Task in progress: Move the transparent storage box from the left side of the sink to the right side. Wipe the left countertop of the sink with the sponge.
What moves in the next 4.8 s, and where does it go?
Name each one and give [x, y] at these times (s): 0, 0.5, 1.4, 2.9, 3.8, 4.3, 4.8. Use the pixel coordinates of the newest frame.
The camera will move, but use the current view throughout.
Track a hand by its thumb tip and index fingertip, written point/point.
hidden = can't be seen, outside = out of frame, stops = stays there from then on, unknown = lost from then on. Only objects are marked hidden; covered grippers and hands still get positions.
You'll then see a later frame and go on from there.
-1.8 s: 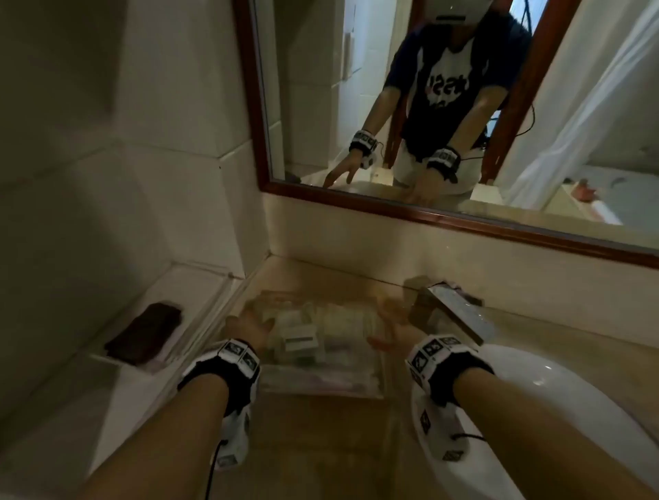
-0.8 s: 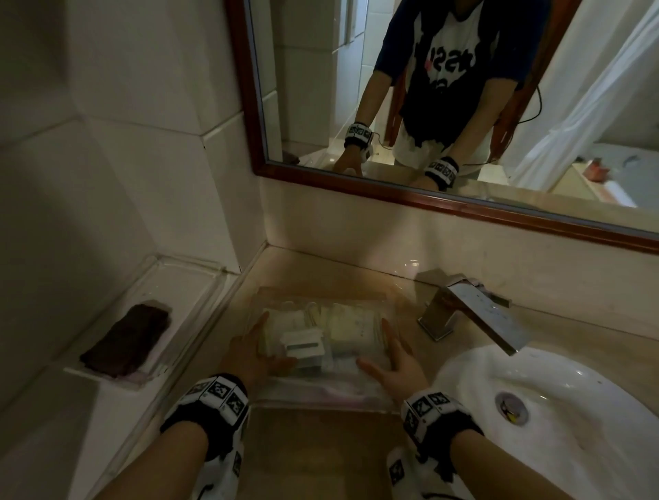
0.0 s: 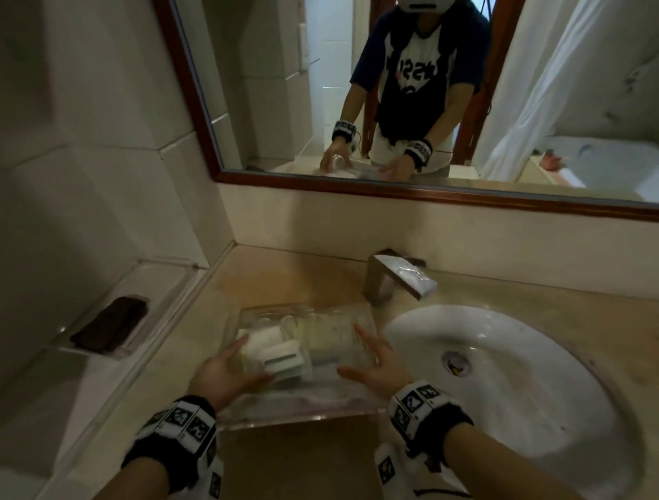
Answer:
transparent storage box of toiletries: [301, 361] [544, 453] outside hidden hidden hidden hidden
dark brown sponge: [109, 324] [109, 324] [109, 324] [109, 324] [119, 312] [127, 297] [245, 248]
left hand: [273, 375]/[246, 337] [498, 460]/[434, 393] outside [298, 338]/[305, 325] [146, 314]/[131, 294] [142, 287]/[137, 286] [236, 258]/[244, 234]
right hand: [337, 369]/[354, 322] [596, 469]/[586, 393] outside [371, 346]/[375, 356] [297, 333]/[287, 300] [300, 328]/[290, 298] [316, 321]/[310, 282]

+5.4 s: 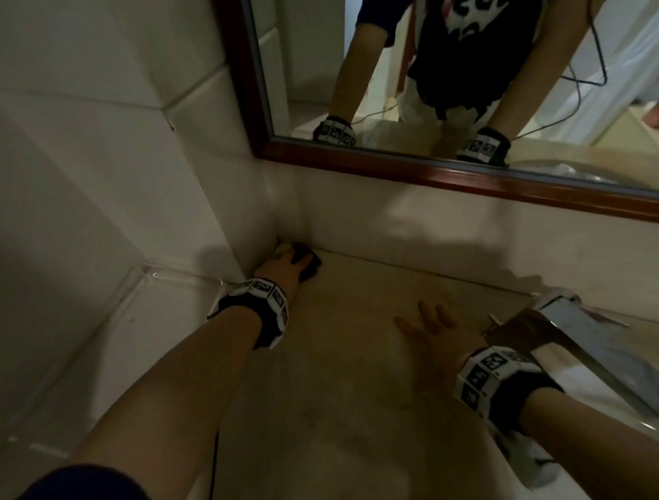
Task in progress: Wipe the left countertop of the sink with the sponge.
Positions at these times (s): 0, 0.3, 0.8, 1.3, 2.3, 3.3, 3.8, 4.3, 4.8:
dark brown sponge: [302, 262] [314, 314] [295, 256] [319, 278] [293, 258] [267, 339] [377, 481] [252, 397] outside
left hand: [312, 270]/[305, 250] [325, 330]/[320, 301] [301, 265]/[305, 240] [308, 289]/[329, 268] [301, 257]/[302, 242] [271, 329]/[271, 298] [371, 439]/[381, 402] [258, 384]/[266, 348] [332, 449]/[347, 412]
right hand: [414, 391]/[396, 315] [415, 391]/[395, 313] [417, 392]/[397, 314] [420, 393]/[398, 316] [418, 389]/[406, 319] [415, 452]/[405, 383] [417, 453]/[407, 381] [420, 458]/[409, 382] outside/[443, 441]

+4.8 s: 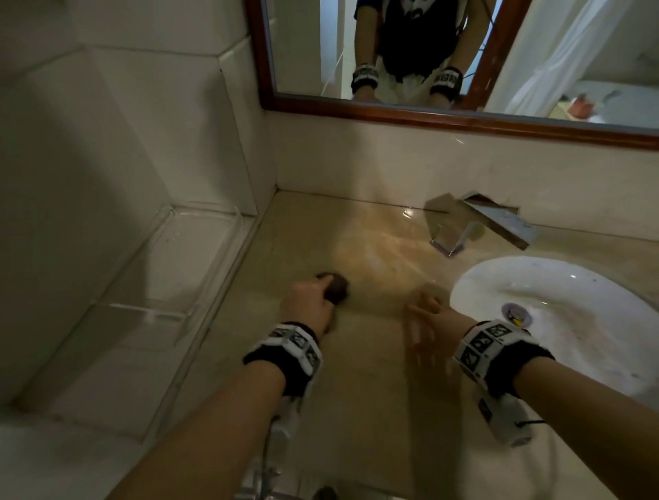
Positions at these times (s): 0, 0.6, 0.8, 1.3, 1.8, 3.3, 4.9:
dark brown sponge: [332, 289] [344, 351] [318, 339] [289, 367] [225, 366] [368, 363] [329, 232]
left hand: [330, 293]/[339, 277] [342, 364]/[348, 339] [319, 341]/[327, 316] [292, 377]/[292, 343] [233, 372]/[225, 347] [301, 333]/[300, 330] [297, 277]/[286, 221]
right hand: [422, 353]/[406, 300] [424, 366]/[408, 312] [427, 362]/[408, 310] [424, 354]/[408, 308] [437, 361]/[411, 319] [381, 391]/[358, 366] [334, 232]/[320, 225]

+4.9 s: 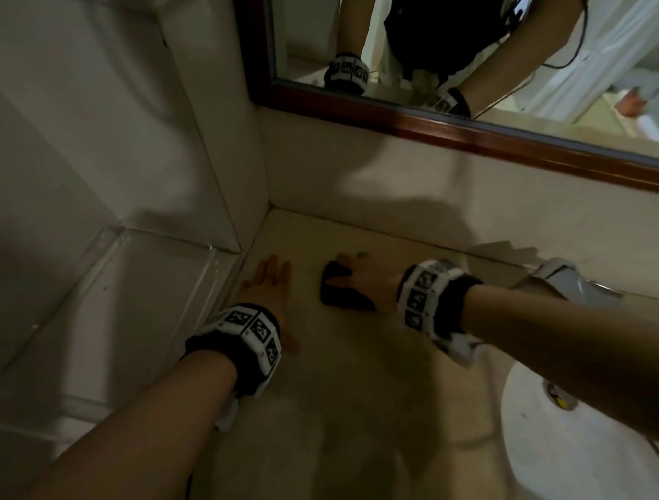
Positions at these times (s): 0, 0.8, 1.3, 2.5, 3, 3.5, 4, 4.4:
dark brown sponge: [343, 288] [392, 247] [413, 351] [444, 377] [421, 279] [415, 274] [398, 269] [392, 283]
right hand: [350, 292]/[330, 273] [380, 239]/[385, 224] [401, 346]/[396, 324] [446, 376]/[421, 339] [417, 281]/[419, 253] [427, 269]/[421, 240] [388, 265]/[400, 249] [397, 305]/[389, 272]

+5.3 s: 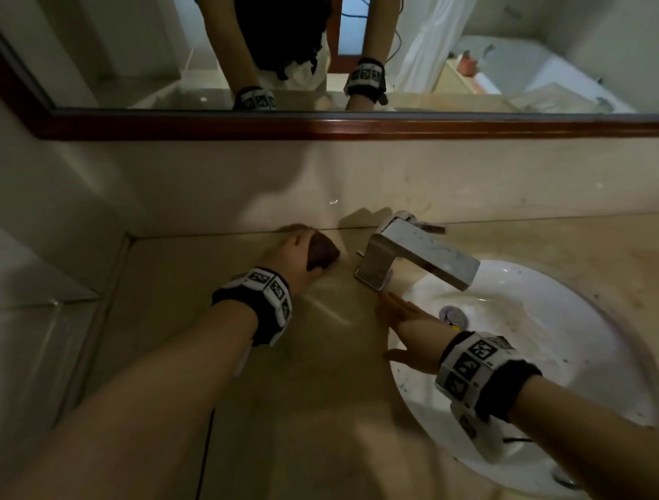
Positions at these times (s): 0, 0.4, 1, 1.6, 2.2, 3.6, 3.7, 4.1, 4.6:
dark brown sponge: [320, 250] [346, 293] [328, 307] [263, 379] [407, 361] [358, 385] [396, 389] [320, 390] [346, 476]
left hand: [320, 269]/[313, 232] [340, 317]/[344, 277] [321, 329]/[322, 289] [275, 390]/[264, 361] [400, 388]/[387, 343] [379, 399]/[366, 377] [414, 406]/[401, 382] [336, 416]/[326, 370] [379, 492]/[327, 448]
right hand: [380, 351]/[374, 299] [394, 333]/[380, 302] [461, 385]/[447, 346] [454, 463]/[425, 396] [502, 494]/[468, 429] outside/[471, 466] outside/[473, 468] outside/[477, 472] outside/[482, 479]

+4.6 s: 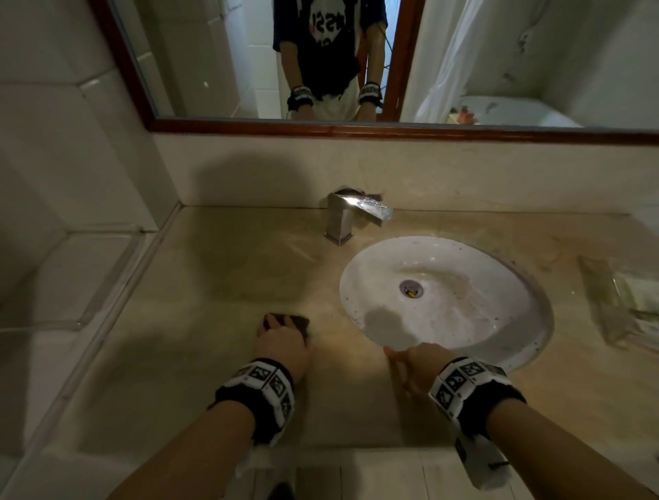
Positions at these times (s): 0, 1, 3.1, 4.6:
dark brown sponge: [288, 327] [347, 329] [415, 369] [487, 366]
left hand: [307, 334]/[280, 314] [244, 399]/[245, 326] [276, 401]/[267, 334] [428, 424]/[391, 343]
right hand: [404, 366]/[383, 345] [338, 330]/[335, 319] [442, 387]/[409, 360] [499, 371]/[474, 362]

